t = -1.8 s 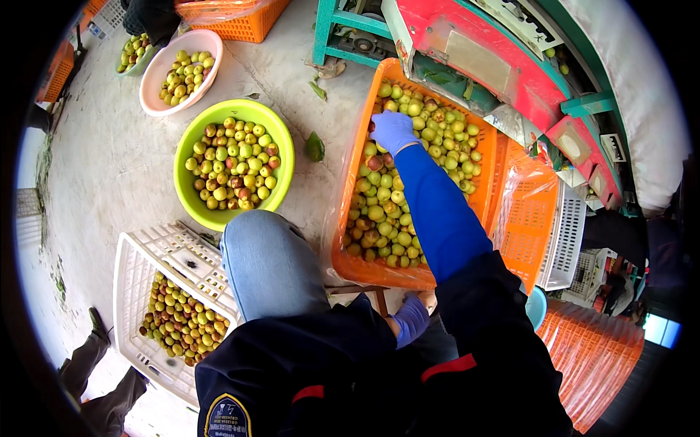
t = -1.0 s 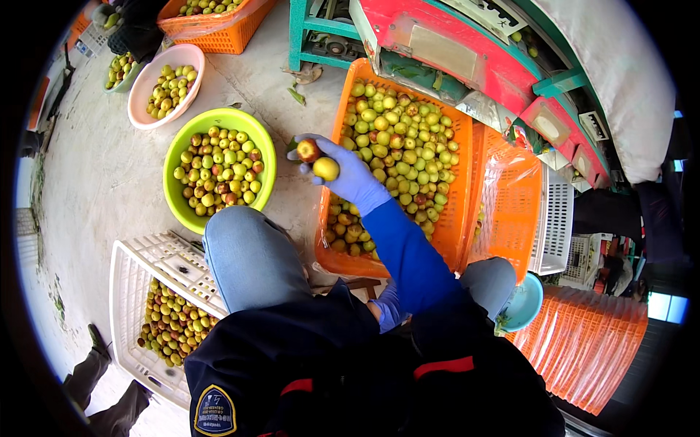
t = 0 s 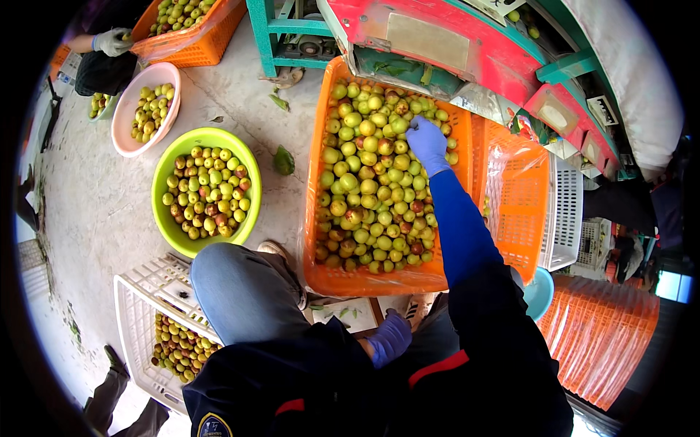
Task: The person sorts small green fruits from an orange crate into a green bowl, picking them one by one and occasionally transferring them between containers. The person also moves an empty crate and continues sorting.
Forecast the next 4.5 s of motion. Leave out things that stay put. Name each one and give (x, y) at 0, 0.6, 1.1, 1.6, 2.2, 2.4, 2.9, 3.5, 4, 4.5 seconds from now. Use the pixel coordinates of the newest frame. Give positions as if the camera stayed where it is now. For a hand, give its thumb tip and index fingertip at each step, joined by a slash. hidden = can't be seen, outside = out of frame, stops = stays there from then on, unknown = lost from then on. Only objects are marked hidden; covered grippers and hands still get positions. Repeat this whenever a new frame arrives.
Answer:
pair of brownish fruits: hidden (395, 135) (130, 340) hidden hidden hidden hidden hidden hidden hidden
handful of yellow-green fruits: hidden hidden hidden (333, 217) (352, 233) (212, 205) hidden hidden hidden hidden
left hand: (405, 327)/(394, 326) (411, 321)/(404, 320) (413, 316)/(408, 315) (415, 315)/(414, 309) (411, 315)/(417, 305) (407, 318)/(412, 307) (396, 321)/(399, 308) (393, 322)/(389, 312) (398, 323)/(394, 314) (411, 318)/(392, 316)
right hand: (413, 129)/(415, 126) (394, 149)/(391, 135) (369, 195)/(374, 179) (332, 232)/(335, 216) (348, 206)/(334, 215) (200, 181)/(198, 176) (384, 175)/(392, 165) (407, 181)/(415, 170) (400, 161)/(394, 146) (404, 200)/(387, 170)

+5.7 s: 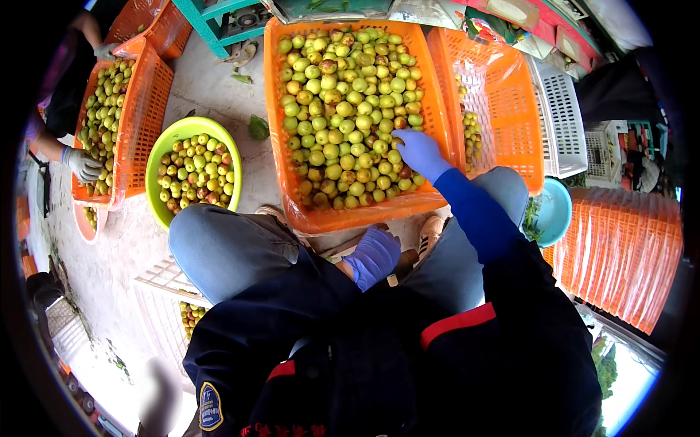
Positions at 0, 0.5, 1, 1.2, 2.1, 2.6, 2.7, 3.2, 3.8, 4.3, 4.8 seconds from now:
red chute flap: outside outside outside outside outside outside outside outside outside (342, 5) (342, 5)
pair of mottled green fruits: hidden hidden (365, 173) (340, 159) hidden hidden hidden hidden hidden hidden hidden
pair of reddish-brown fruits: hidden hidden hidden hidden (339, 106) (293, 82) (298, 85) (130, 270) hidden hidden hidden
left hand: (399, 253)/(392, 248) (406, 259)/(405, 243) (414, 253)/(411, 235) (415, 251)/(412, 243) (407, 250)/(403, 243) (408, 253)/(408, 245) (408, 253)/(408, 244) (400, 239)/(404, 225) (341, 139)/(339, 122) (311, 102)/(304, 91) (349, 102)/(341, 78)
right hand: (398, 145)/(395, 134) (370, 184)/(363, 172) (361, 176)/(358, 171) (328, 139)/(319, 152) (339, 108)/(341, 94) (297, 92)/(289, 82) (300, 91)/(292, 81) (139, 216)/(131, 178) outside (414, 42)/(406, 40) (342, 91)/(344, 60)

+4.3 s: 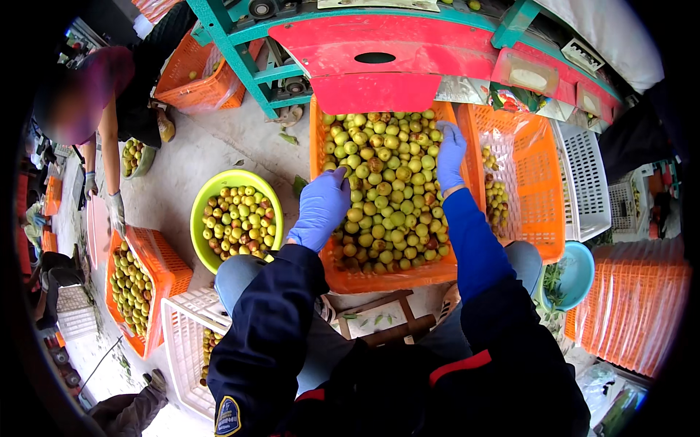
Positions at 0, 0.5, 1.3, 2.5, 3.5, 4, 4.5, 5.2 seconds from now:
green bowl with blue outer bowl: (237, 222) (237, 222) (238, 218) (192, 175) (323, 171) (301, 215) (316, 219) (579, 279)
left hand: (347, 183)/(342, 171) (382, 180)/(376, 156) (211, 209)/(214, 202) (146, 236)/(149, 228) (291, 104)/(283, 112) (339, 145)/(318, 149) (437, 84)/(376, 77) (426, 204)/(436, 183)
right hand: (441, 123)/(434, 120) (377, 169)/(380, 137) (413, 238)/(414, 221) (310, 216)/(312, 199) (383, 222)/(377, 227) (358, 274)/(348, 273) (375, 277)/(360, 275) (568, 337)/(567, 328)

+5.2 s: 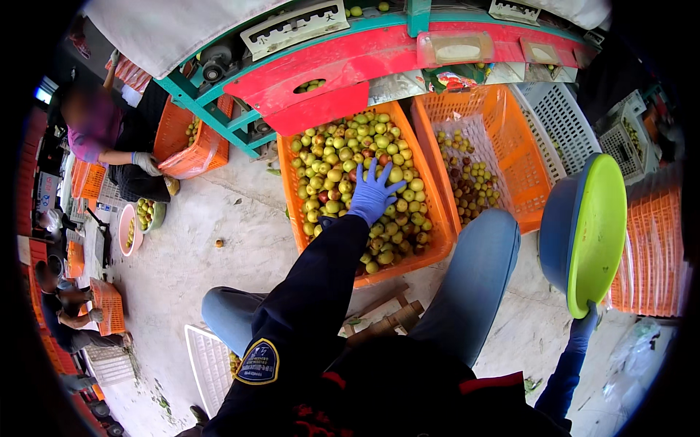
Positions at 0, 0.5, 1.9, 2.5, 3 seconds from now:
orange crate of green fruit: (363, 190) (361, 198) (368, 203) (327, 228) (241, 237)
green bowl with blue outer bowl: (586, 235) (533, 302) (522, 308) hidden hidden
left hand: (397, 198)/(402, 177) (294, 186)/(279, 169) (298, 192)/(294, 198) (270, 263)/(272, 268) (206, 291)/(210, 297)
right hand: (591, 301)/(588, 292) (522, 341)/(519, 338) (431, 256)/(433, 256) (415, 251)/(416, 242) (278, 211)/(285, 198)

